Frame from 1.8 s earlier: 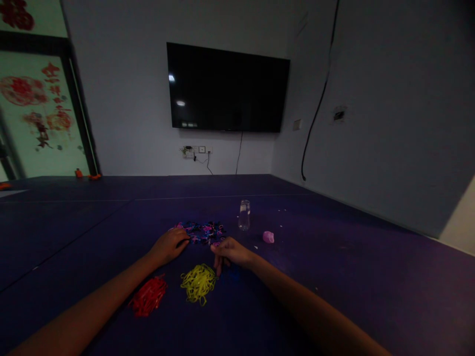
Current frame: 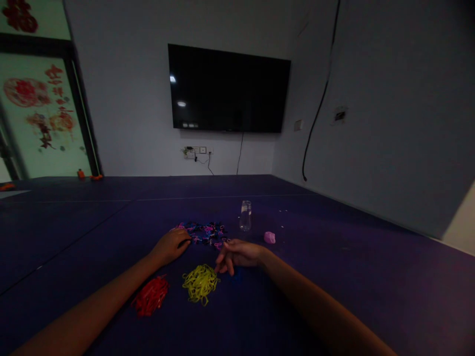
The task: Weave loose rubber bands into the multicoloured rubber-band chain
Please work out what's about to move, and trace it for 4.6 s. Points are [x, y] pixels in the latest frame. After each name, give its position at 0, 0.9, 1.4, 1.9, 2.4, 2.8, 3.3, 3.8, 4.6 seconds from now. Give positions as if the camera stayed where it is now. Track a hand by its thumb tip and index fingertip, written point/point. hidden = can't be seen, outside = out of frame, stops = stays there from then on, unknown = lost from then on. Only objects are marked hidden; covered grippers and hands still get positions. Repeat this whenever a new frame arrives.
left hand: [189, 242]/[192, 242] [191, 242]/[196, 242] [194, 248]/[202, 245] [194, 246]/[198, 243] [194, 246]/[200, 243] [195, 247]/[201, 246] stops
right hand: [222, 242]/[217, 265] [217, 245]/[211, 243] [213, 255]/[207, 250] [217, 248]/[212, 243] [213, 251]/[204, 244] [212, 250]/[205, 244] stops

